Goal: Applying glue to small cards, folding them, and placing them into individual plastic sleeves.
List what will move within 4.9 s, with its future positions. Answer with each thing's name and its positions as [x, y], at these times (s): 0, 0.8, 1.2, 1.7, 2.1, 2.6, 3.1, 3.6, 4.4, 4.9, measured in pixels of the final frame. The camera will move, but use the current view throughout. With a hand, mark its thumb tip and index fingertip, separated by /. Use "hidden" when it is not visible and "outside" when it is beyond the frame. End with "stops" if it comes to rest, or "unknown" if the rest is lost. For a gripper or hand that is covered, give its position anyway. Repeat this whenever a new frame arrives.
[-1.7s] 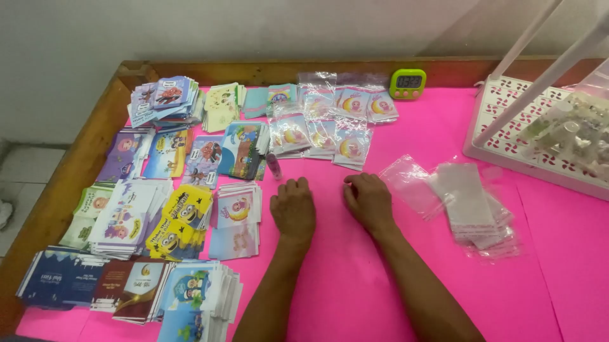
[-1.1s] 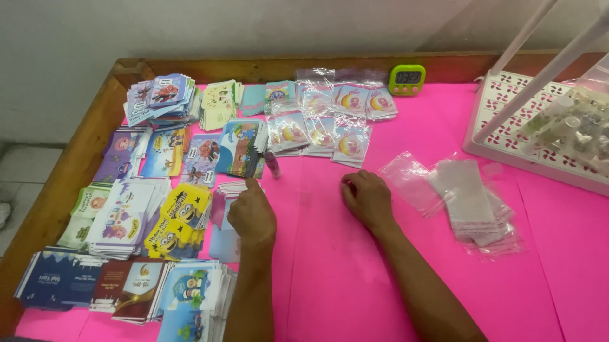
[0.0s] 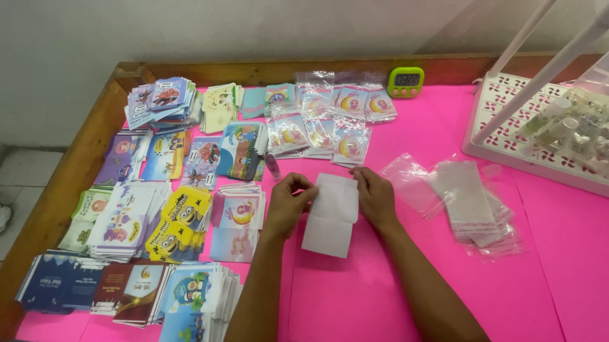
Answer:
purple glue stick: [273, 166] [273, 166] [273, 166] [279, 171] [296, 170] [298, 163] [298, 174] [308, 174] [309, 174] [310, 186]
left hand: [316, 189]/[309, 186] [293, 178]/[290, 184] [291, 175]/[252, 160] [288, 179]/[272, 164] [302, 175]/[289, 161] [295, 174]/[291, 160] [306, 177]/[294, 162] [310, 177]/[306, 161] [310, 180]/[310, 162] [309, 191]/[313, 174]
right hand: [358, 172]/[350, 173] [351, 183]/[348, 175] [341, 190]/[345, 174] [328, 211]/[335, 184] [328, 208]/[335, 185] [329, 207]/[335, 185] [329, 213]/[331, 189] [329, 212]/[330, 188] stops

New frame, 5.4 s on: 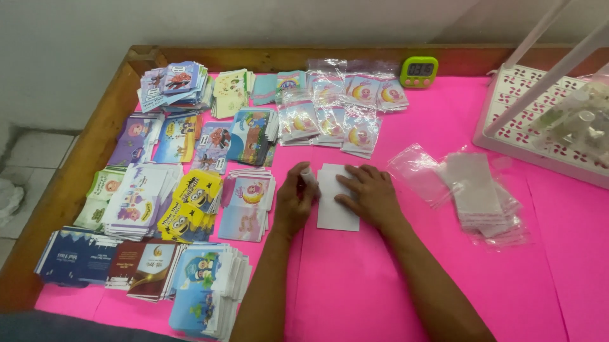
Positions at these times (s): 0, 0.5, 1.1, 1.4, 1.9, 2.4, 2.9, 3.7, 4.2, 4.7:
purple glue stick: [308, 179] [320, 163] [330, 157] [344, 156] [355, 159] [338, 165] [289, 148] stops
left hand: [309, 182]/[307, 165] [321, 168]/[319, 151] [333, 162]/[331, 145] [346, 164]/[346, 144] [362, 168]/[360, 151] [331, 174]/[338, 156] [295, 149]/[272, 134] [313, 161]/[315, 155] [322, 169]/[323, 156] [320, 169]/[328, 161]
right hand: [339, 197]/[339, 180] [343, 202]/[343, 192] [340, 201]/[345, 192] [341, 202]/[346, 193] [341, 201]/[347, 195] [344, 195]/[349, 191] [343, 193]/[347, 168] [347, 194]/[351, 170] stops

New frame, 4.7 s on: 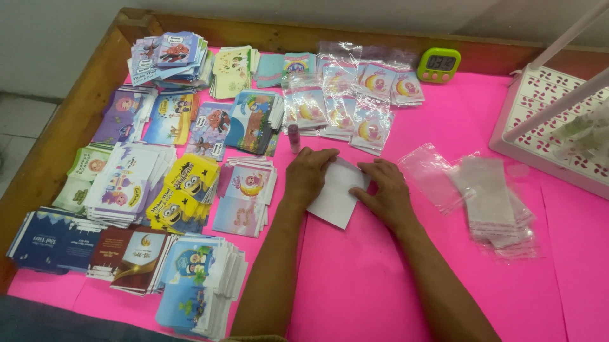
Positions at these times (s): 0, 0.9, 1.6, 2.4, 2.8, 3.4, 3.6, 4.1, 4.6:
pink and blue crescent moon card: [338, 193] [335, 196] [335, 195] [347, 178] [349, 169] [353, 177] [352, 178] [352, 177] [356, 187]
left hand: [325, 162]/[334, 155] [324, 173]/[334, 166] [317, 178]/[344, 160] [312, 177]/[334, 162] [334, 176]/[332, 164] [334, 179]/[335, 145] [334, 178]/[339, 151] [333, 171]/[339, 151] [341, 174]/[331, 131]
right hand: [354, 191]/[360, 166] [340, 201]/[357, 173] [322, 226]/[351, 171] [347, 187]/[365, 161] [370, 179]/[366, 157] [378, 171]/[375, 152] [364, 178]/[365, 165] [358, 182]/[362, 166] [362, 183]/[362, 174]

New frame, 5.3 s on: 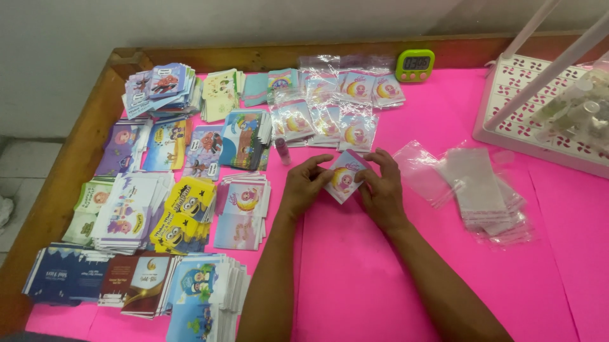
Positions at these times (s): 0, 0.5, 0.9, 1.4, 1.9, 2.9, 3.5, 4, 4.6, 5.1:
pink and blue crescent moon card: [344, 176] [337, 175] [336, 176] [339, 182] [338, 179] [330, 143] [334, 144] [330, 146] [332, 155] [333, 147]
clear plastic sleeve: hidden hidden [411, 166] [372, 171] [363, 178] [344, 200] [347, 199] [348, 201] [352, 199] [348, 196]
left hand: [333, 172]/[333, 157] [328, 172]/[325, 146] [328, 172]/[332, 155] [338, 170]/[340, 176] [337, 175]/[339, 170] [339, 171]/[325, 139] [344, 176]/[329, 145] [334, 172]/[322, 146] [334, 171]/[329, 148] [336, 176]/[328, 144]
right hand: [361, 175]/[360, 180] [384, 174]/[381, 155] [390, 176]/[384, 157] [349, 183]/[344, 184] [371, 167]/[400, 142] [355, 178]/[355, 172] stops

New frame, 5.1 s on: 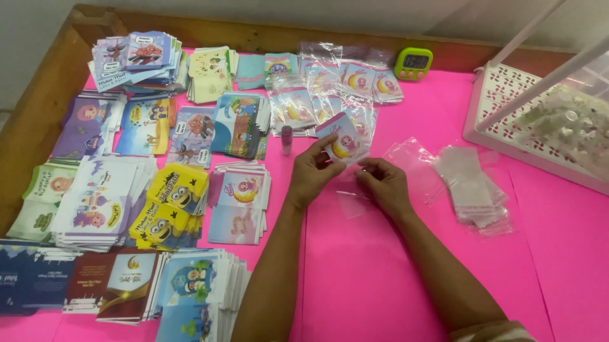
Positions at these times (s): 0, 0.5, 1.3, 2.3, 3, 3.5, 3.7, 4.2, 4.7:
pink and blue crescent moon card: [343, 140] [339, 143] [334, 156] [335, 172] [339, 174] [343, 177] [341, 176] [348, 167] [359, 175]
clear plastic sleeve: [353, 190] [351, 190] [351, 196] [356, 203] [363, 204] [363, 202] [362, 200] [364, 193] [368, 187]
left hand: [344, 169]/[336, 137] [338, 167]/[333, 138] [337, 172]/[312, 129] [337, 171]/[330, 144] [334, 166]/[336, 156] [337, 169]/[338, 155] [333, 166]/[335, 153] [331, 158]/[332, 145] [350, 172]/[348, 154]
right hand: [357, 174]/[360, 164] [358, 178]/[359, 166] [356, 175]/[354, 164] [360, 185]/[359, 161] [361, 180]/[357, 176] [361, 180]/[358, 170] [366, 181]/[363, 168] [363, 180]/[365, 153] [366, 175]/[371, 146]

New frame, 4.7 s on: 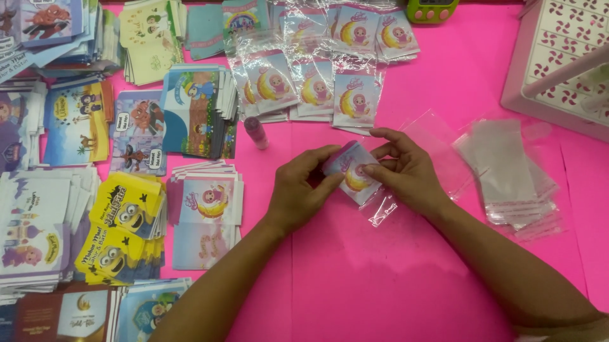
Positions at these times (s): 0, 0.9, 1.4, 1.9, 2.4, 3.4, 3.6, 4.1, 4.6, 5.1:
pink and blue crescent moon card: [355, 174] [365, 186] [364, 205] [358, 165] [342, 125] [360, 105] [357, 95] stops
clear plastic sleeve: [367, 190] [366, 187] [363, 197] [360, 158] [344, 114] [361, 98] [359, 88] stops
left hand: [342, 173]/[339, 148] [337, 163]/[340, 167] [337, 169]/[340, 159] [345, 177]/[320, 127] [327, 162]/[324, 123] [330, 169]/[334, 133] [330, 169]/[338, 137] [337, 174]/[352, 156] [294, 191]/[297, 187] [235, 171]/[245, 171]
right hand: [365, 170]/[371, 130] [367, 185]/[362, 138] [367, 191]/[363, 172] [367, 170]/[376, 135] [338, 204]/[334, 162] [339, 177]/[351, 130] [333, 160]/[348, 118] [344, 147]/[352, 129] [340, 167]/[339, 163] [343, 163]/[342, 163]

